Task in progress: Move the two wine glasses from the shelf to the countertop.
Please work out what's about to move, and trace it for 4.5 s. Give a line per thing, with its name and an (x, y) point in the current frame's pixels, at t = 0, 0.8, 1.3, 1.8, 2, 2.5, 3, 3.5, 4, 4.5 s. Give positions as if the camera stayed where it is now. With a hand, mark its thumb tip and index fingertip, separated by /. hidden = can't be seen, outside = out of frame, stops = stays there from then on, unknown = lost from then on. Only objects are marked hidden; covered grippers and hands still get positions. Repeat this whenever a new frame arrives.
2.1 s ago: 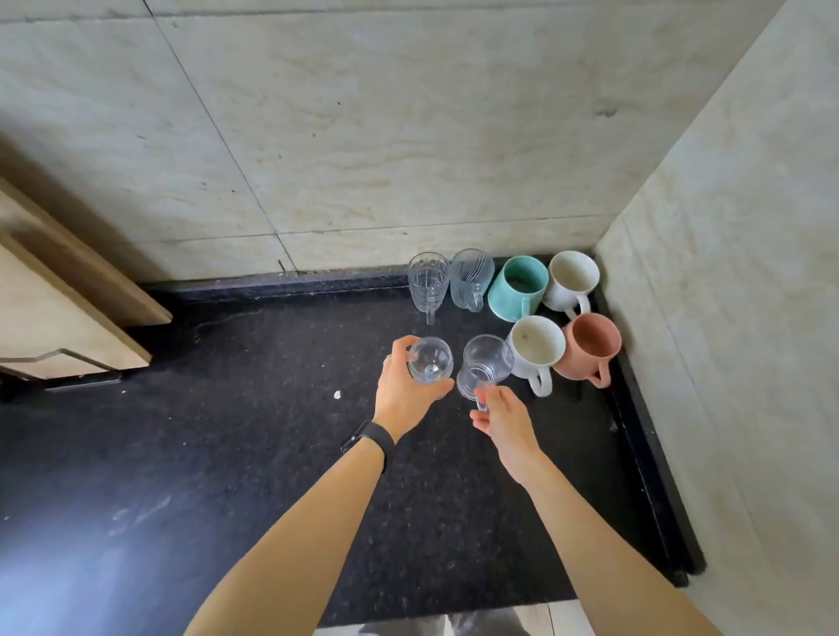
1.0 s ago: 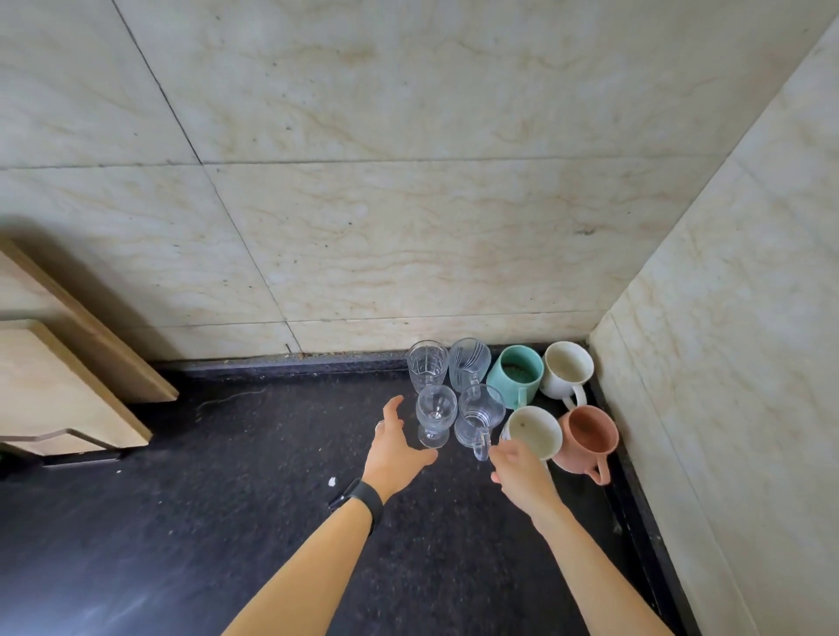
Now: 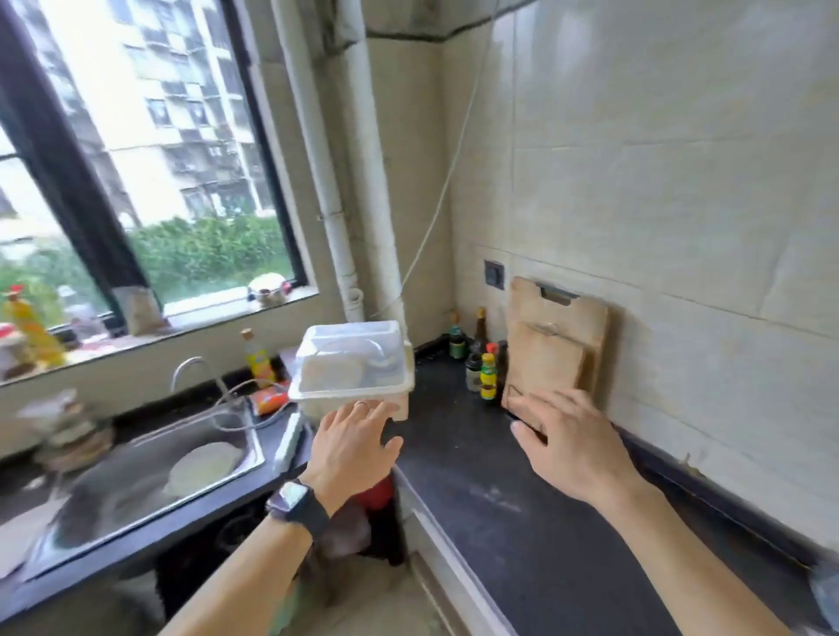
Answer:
left hand: (401, 433)/(398, 399) outside outside outside outside outside outside outside outside outside
right hand: (515, 418)/(508, 393) outside outside outside outside outside outside outside outside outside

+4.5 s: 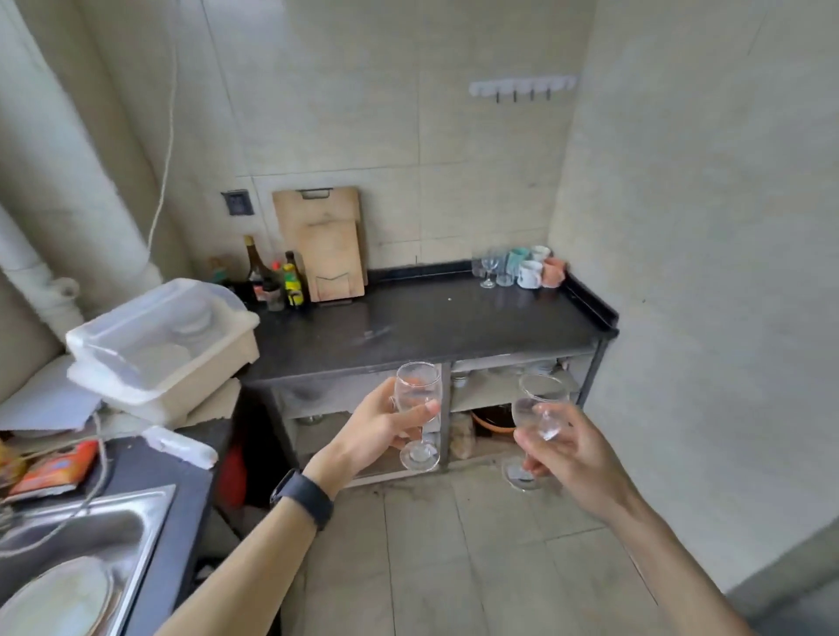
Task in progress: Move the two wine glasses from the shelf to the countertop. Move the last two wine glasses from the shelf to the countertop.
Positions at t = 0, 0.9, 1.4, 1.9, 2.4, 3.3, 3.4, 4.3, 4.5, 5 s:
small clear wine glass: (418, 410) (463, 324) (464, 310) (445, 290) (444, 268) (447, 264) (447, 265) (447, 265) hidden hidden
small clear wine glass: (536, 422) (525, 326) (511, 301) (478, 281) (464, 267) (461, 261) (461, 262) (461, 262) hidden hidden
left hand: (438, 405)/(431, 392) (477, 312)/(462, 305) (478, 302)/(465, 296) (455, 283)/(445, 278) (452, 260)/(441, 256) (452, 257)/(440, 252) (449, 258)/(439, 254) (422, 209)/(412, 205) (401, 223)/(389, 220) (307, 322)/(272, 327)
right hand: (516, 435)/(530, 416) (516, 323)/(525, 317) (504, 296)/(510, 287) (471, 278)/(477, 268) (458, 261)/(465, 257) (456, 258)/(465, 250) (458, 256)/(464, 250) (463, 196)/(457, 193) (443, 206)/(434, 203) (342, 270)/(321, 269)

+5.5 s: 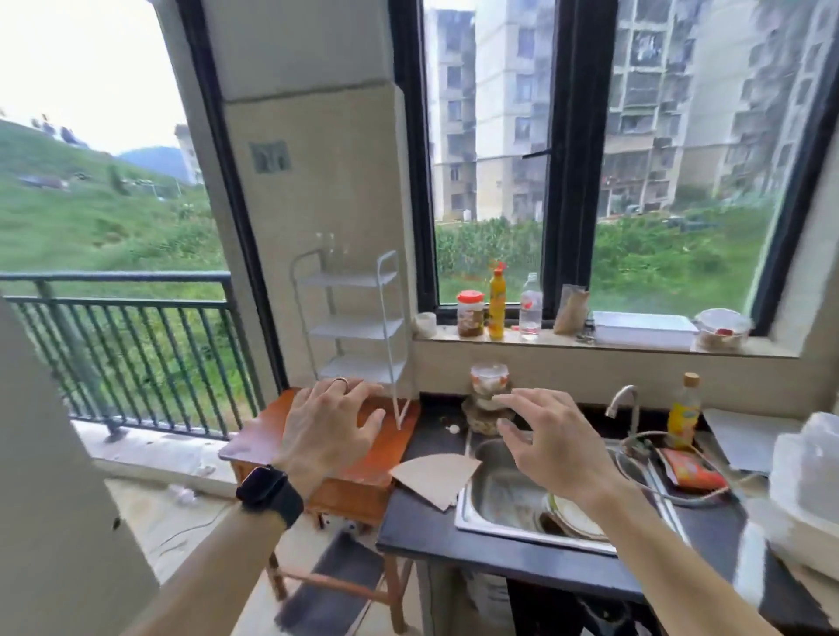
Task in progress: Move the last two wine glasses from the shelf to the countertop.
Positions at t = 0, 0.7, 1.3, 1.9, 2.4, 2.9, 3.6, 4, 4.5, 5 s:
small clear wine glass: (324, 252) (324, 252) (324, 252) (324, 252) (322, 246) (304, 231) (374, 333) (422, 439) outside outside
small clear wine glass: (340, 254) (340, 254) (340, 254) (340, 254) (342, 251) (340, 239) (395, 343) (441, 506) outside hidden
left hand: (384, 409)/(380, 384) (308, 277)/(303, 264) (296, 242)/(295, 233) (323, 249)/(320, 236) (327, 244)/(321, 237) (307, 225)/(309, 222) (369, 332)/(380, 326) (409, 443)/(427, 437) outside outside
right hand: (503, 421)/(493, 395) (367, 273)/(365, 266) (335, 237)/(333, 228) (322, 244)/(342, 240) (326, 247)/(340, 246) (323, 233)/(336, 232) (375, 333)/(392, 331) (416, 482)/(440, 486) outside unknown

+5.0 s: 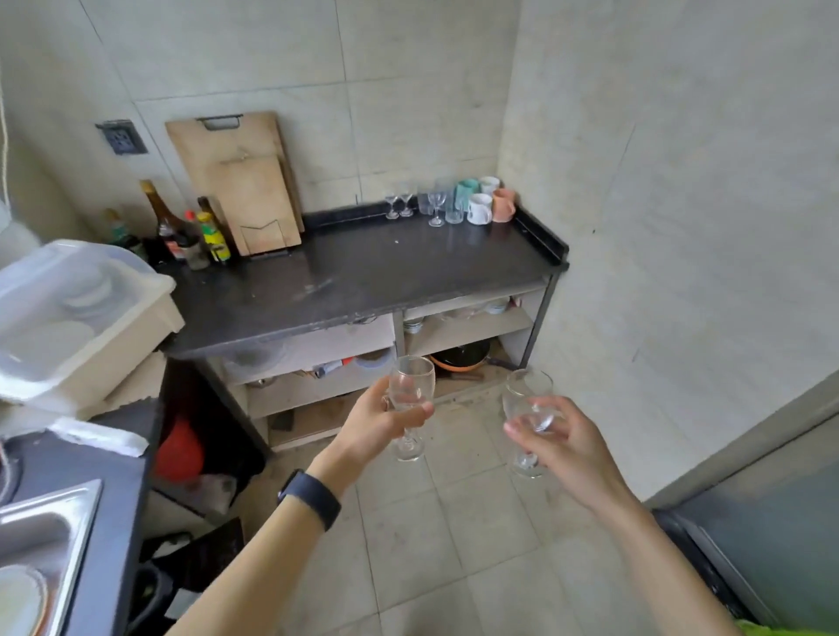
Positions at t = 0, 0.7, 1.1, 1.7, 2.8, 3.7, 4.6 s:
small clear wine glass: (412, 400) (461, 242) (443, 216) (412, 195) (396, 208) stops
small clear wine glass: (528, 414) (533, 229) (498, 198) (453, 184) (418, 199) (412, 201) (410, 198)
left hand: (432, 409)/(420, 387) (476, 244)/(464, 236) (454, 216)/(443, 212) (423, 193)/(413, 197) (400, 214)/(399, 218) (397, 215)/(396, 215) (396, 222)/(390, 222)
right hand: (506, 426)/(524, 403) (520, 237)/(527, 228) (488, 206)/(494, 200) (446, 193)/(451, 191) (415, 214)/(417, 216) (408, 212)/(411, 213) (411, 219)/(413, 218)

